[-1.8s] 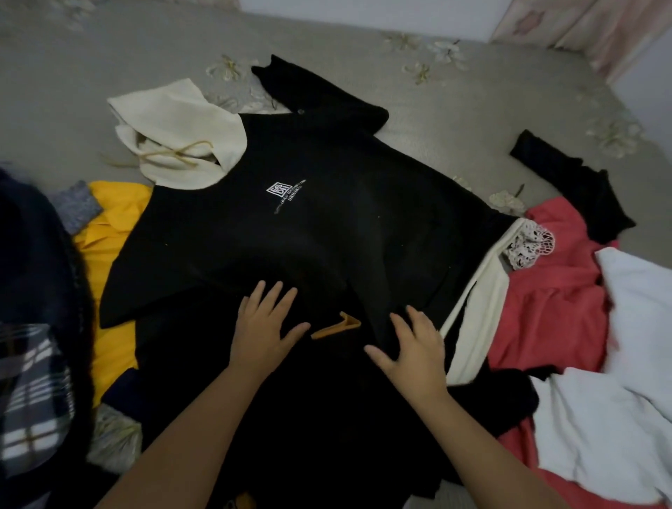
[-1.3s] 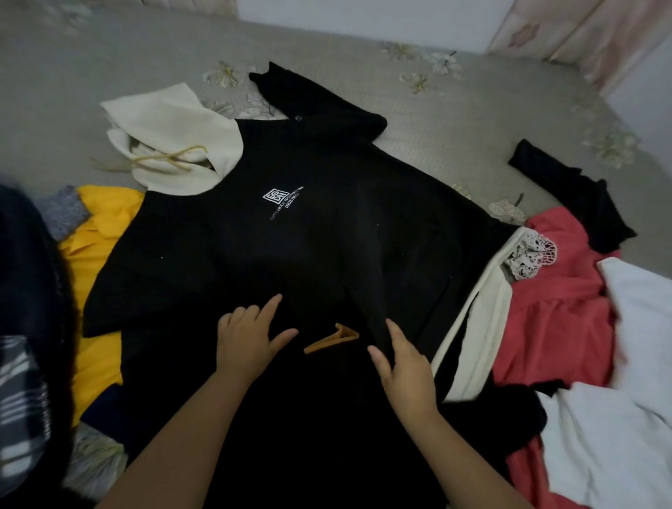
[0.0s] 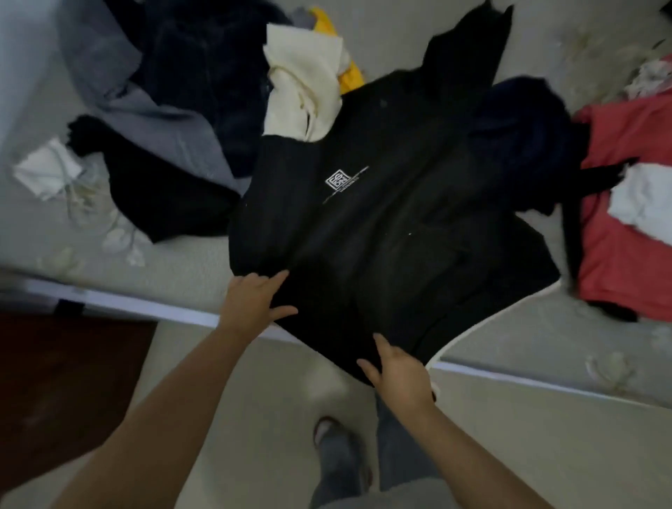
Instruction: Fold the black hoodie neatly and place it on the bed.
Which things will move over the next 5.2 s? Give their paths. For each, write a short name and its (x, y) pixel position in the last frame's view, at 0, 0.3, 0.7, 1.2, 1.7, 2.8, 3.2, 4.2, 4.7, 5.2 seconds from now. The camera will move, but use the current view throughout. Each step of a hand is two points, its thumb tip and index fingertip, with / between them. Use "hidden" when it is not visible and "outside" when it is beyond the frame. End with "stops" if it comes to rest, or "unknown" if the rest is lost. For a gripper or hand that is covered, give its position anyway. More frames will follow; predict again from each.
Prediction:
black hoodie with cream hood: (388, 226) (372, 239) (367, 233) (358, 217) (352, 206) (332, 329) (364, 212) (355, 156) (346, 238) (348, 222)
left hand: (296, 306)/(286, 268) (270, 339)/(265, 297) (272, 201)/(254, 176) (281, 174)/(247, 138) (254, 127)/(245, 106) unknown
right hand: (357, 354)/(375, 321) (343, 346)/(355, 313) (332, 165)/(342, 144) (313, 135)/(309, 109) (362, 104)/(356, 76) unknown

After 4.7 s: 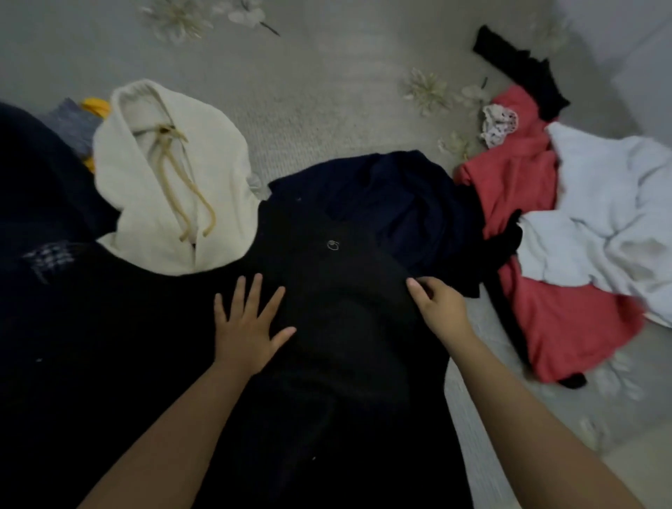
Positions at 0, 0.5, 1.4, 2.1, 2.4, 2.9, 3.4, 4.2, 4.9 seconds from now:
black hoodie with cream hood: (273, 409) (274, 424) (338, 379) (321, 343) (315, 342) (342, 346) (265, 466) (237, 429) (178, 485)
left hand: (299, 325)/(280, 281) (369, 307)/(357, 268) (514, 279)/(463, 256) (486, 288)/(445, 290) unknown
right hand: (410, 279)/(413, 279) (387, 366)/(407, 333) (646, 241)/(640, 238) (547, 263)/(573, 248) (551, 266)/(577, 264) (577, 248)/(619, 221) (248, 342)/(230, 274) (91, 421)/(85, 370) (87, 477)/(74, 438)

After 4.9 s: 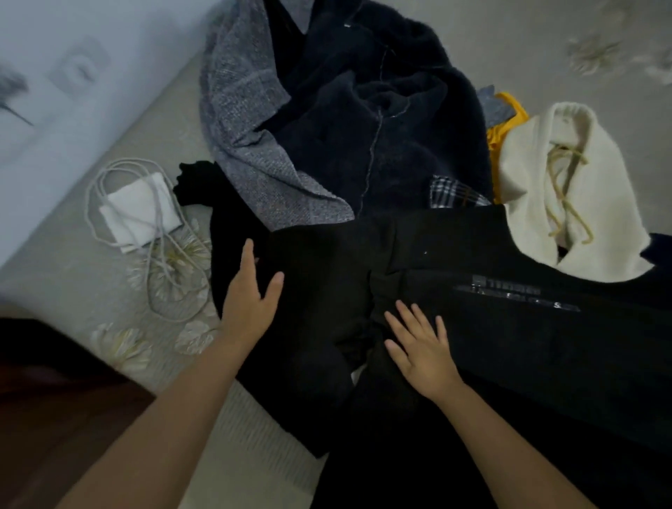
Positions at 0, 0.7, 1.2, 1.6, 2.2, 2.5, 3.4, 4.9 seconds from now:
black hoodie with cream hood: (494, 399) (542, 413) (522, 422) (521, 424) (615, 467) (601, 450) (613, 427) (543, 428)
left hand: (279, 272)/(246, 237) (462, 244)/(433, 179) (462, 337)/(423, 294) (445, 365)/(418, 324) outside outside outside (460, 425)/(446, 380)
right hand: (385, 337)/(384, 306) (529, 351)/(526, 329) (596, 438)/(612, 409) (591, 445)/(596, 407) outside outside outside outside

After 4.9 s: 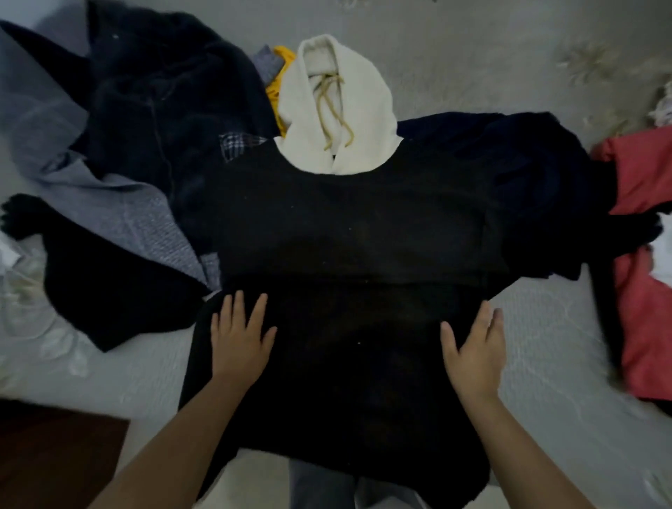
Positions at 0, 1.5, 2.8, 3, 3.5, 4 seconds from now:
black hoodie with cream hood: (352, 304) (343, 427) (346, 448) (345, 446) (351, 503) (338, 486)
left hand: (276, 326)/(260, 297) outside outside outside outside outside
right hand: (444, 327)/(486, 305) outside outside outside outside outside

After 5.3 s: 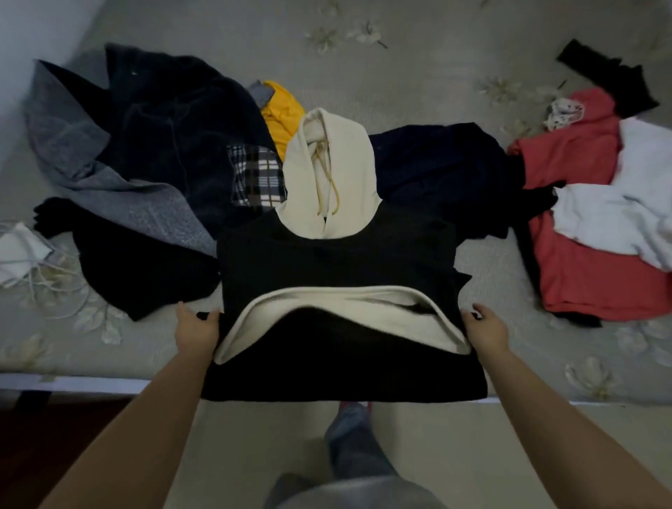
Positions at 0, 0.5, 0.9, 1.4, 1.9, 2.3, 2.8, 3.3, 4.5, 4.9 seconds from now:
black hoodie with cream hood: (341, 304) (339, 293) (328, 260) (321, 242) (328, 271) (338, 304) (343, 311) (335, 356) (341, 300) (321, 341)
left hand: (215, 310)/(182, 301) (221, 259)/(197, 260) (286, 187)/(273, 174) (298, 157)/(285, 145) (285, 228)/(296, 215) (287, 284)/(290, 270) (259, 274)/(230, 261) (226, 376)/(228, 379) (297, 252)/(296, 238) (266, 342)/(272, 317)
right hand: (463, 312)/(472, 306) (431, 244)/(431, 240) (350, 159)/(375, 145) (345, 144)/(352, 127) (367, 208)/(361, 189) (377, 256)/(380, 234) (401, 304)/(418, 267) (426, 400)/(453, 384) (342, 268)/(344, 238) (346, 388)/(337, 351)

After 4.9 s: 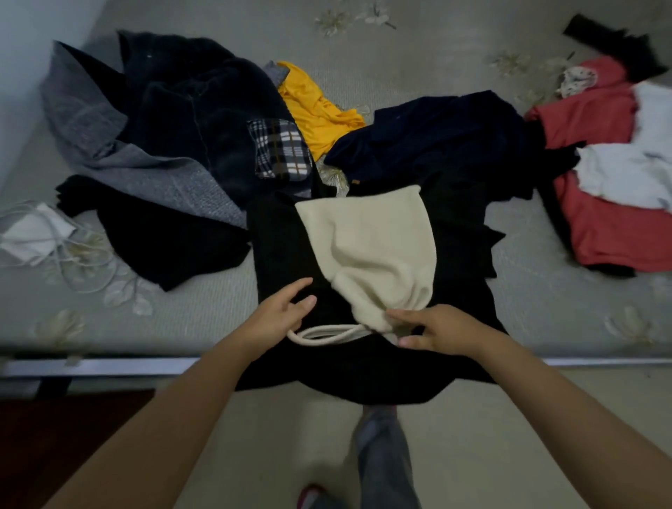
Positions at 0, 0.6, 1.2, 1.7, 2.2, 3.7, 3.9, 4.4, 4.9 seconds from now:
black hoodie with cream hood: (368, 294) (381, 334) (381, 244) (375, 241) (371, 267) (556, 171) outside hidden hidden
left hand: (312, 296)/(314, 273) (257, 306)/(212, 260) (268, 177)/(235, 164) (300, 198)/(282, 186) (343, 263)/(330, 235) (454, 125)/(416, 48) outside unknown
right hand: (395, 342)/(380, 308) (558, 329)/(589, 291) (450, 149)/(464, 132) (431, 174)/(440, 165) (383, 250)/(388, 223) outside outside unknown

